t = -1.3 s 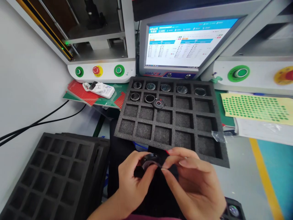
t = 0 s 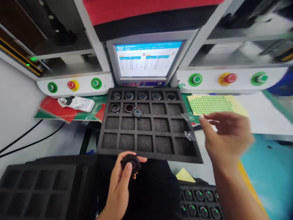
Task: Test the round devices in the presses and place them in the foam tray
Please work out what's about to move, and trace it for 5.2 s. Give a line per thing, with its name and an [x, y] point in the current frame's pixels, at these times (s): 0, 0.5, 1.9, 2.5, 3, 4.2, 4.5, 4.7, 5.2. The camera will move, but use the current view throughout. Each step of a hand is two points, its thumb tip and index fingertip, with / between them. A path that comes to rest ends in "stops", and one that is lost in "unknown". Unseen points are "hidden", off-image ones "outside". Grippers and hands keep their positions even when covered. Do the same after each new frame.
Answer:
round black smartwatch body: [131, 164] [140, 173] [148, 187] [145, 195] [143, 193] [148, 181] [147, 179] [146, 180] [145, 183]
left hand: [129, 162]/[133, 157] [143, 176]/[143, 166] [155, 214]/[150, 172] outside/[149, 178] outside/[149, 183] [148, 184]/[152, 183] [144, 183]/[150, 170] [140, 183]/[146, 169] [139, 185]/[145, 171]
right hand: [195, 118]/[212, 117] [148, 183]/[158, 175] [144, 195]/[162, 185] [147, 209]/[146, 165] [144, 206]/[139, 177] [148, 181]/[144, 178] [145, 177]/[146, 179] [141, 180]/[145, 183] [146, 183]/[143, 184]

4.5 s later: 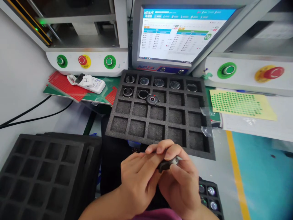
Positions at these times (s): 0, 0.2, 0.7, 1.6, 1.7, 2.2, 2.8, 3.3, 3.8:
round black smartwatch body: [168, 164] [168, 165] [168, 168] [172, 176] [181, 187] [193, 140] [229, 98] [232, 115] [198, 70]
round black smartwatch body: [153, 100] [153, 100] [153, 100] [153, 100] [153, 100] [153, 100] [153, 100] [152, 94] [159, 68]
left hand: [163, 167]/[170, 155] [160, 166]/[166, 154] [158, 168]/[164, 155] [174, 180]/[174, 183] [176, 186]/[170, 196] [195, 141]/[189, 156] [220, 89]/[202, 114] [149, 101]/[154, 93] [161, 75]/[160, 68]
right hand: [169, 161]/[170, 164] [163, 164]/[170, 167] [174, 167]/[168, 168] [188, 213]/[167, 152] outside/[181, 151] [206, 161]/[211, 121] [232, 109]/[252, 80] [219, 123]/[253, 105] [189, 76]/[194, 67]

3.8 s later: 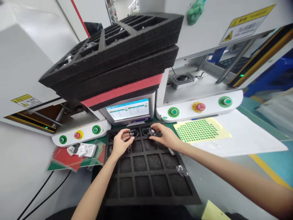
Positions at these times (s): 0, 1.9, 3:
round black smartwatch body: [152, 131] [142, 125] [142, 128]
round black smartwatch body: [130, 134] [123, 130] [122, 133]
round black smartwatch body: hidden [80, 123] [128, 165]
round black smartwatch body: [182, 78] [190, 74] [150, 162]
left hand: [133, 137]/[132, 131] [87, 128]/[89, 122] [123, 134]/[120, 132]
right hand: [149, 137]/[150, 129] [182, 83]/[185, 79] [137, 131]/[135, 125]

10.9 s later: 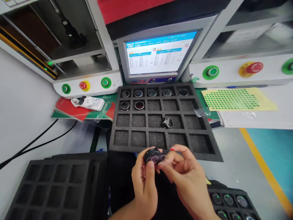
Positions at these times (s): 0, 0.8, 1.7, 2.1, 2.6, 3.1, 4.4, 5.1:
round black smartwatch body: [153, 157] [155, 97] [156, 103] stops
round black smartwatch body: [168, 122] [168, 122] [168, 122] [172, 120] [176, 125] [161, 155] [166, 174] [166, 175]
clear protective film: [156, 159] hidden [156, 103] stops
left hand: [150, 160]/[155, 151] [156, 101]/[160, 102] [154, 103]/[159, 104] [172, 124]/[175, 123] [175, 116]/[172, 127] [164, 157]/[162, 154] [175, 182]/[177, 170] [176, 184]/[178, 171]
right hand: [159, 160]/[170, 150] [214, 152]/[211, 147] [216, 160]/[213, 155] [206, 159]/[207, 154] [201, 143]/[209, 138] [173, 158]/[182, 146] [180, 175]/[195, 170] [182, 177]/[198, 172]

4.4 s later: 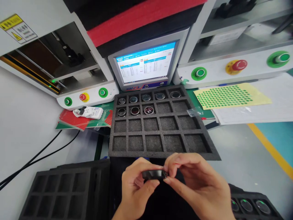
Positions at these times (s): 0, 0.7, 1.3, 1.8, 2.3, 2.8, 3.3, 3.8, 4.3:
round black smartwatch body: [155, 175] [155, 175] [158, 171] [160, 169] [161, 163] [137, 144] [149, 152] [155, 154] [159, 152]
clear protective film: [194, 112] [194, 112] [194, 112] [194, 112] [194, 112] [192, 111] [178, 159] [156, 158] [159, 155]
left hand: [161, 181]/[163, 170] [163, 183]/[165, 171] [164, 174]/[166, 168] [165, 172]/[167, 163] [157, 158]/[157, 154] [143, 144]/[141, 142] [150, 145]/[157, 149] [144, 156]/[159, 150] [156, 154]/[158, 153]
right hand: [166, 175]/[176, 168] [168, 176]/[178, 170] [174, 173]/[179, 174] [175, 168]/[188, 160] [179, 173]/[186, 174] [197, 107]/[214, 100] [181, 150]/[193, 133] [164, 156]/[178, 143] [167, 147]/[180, 137]

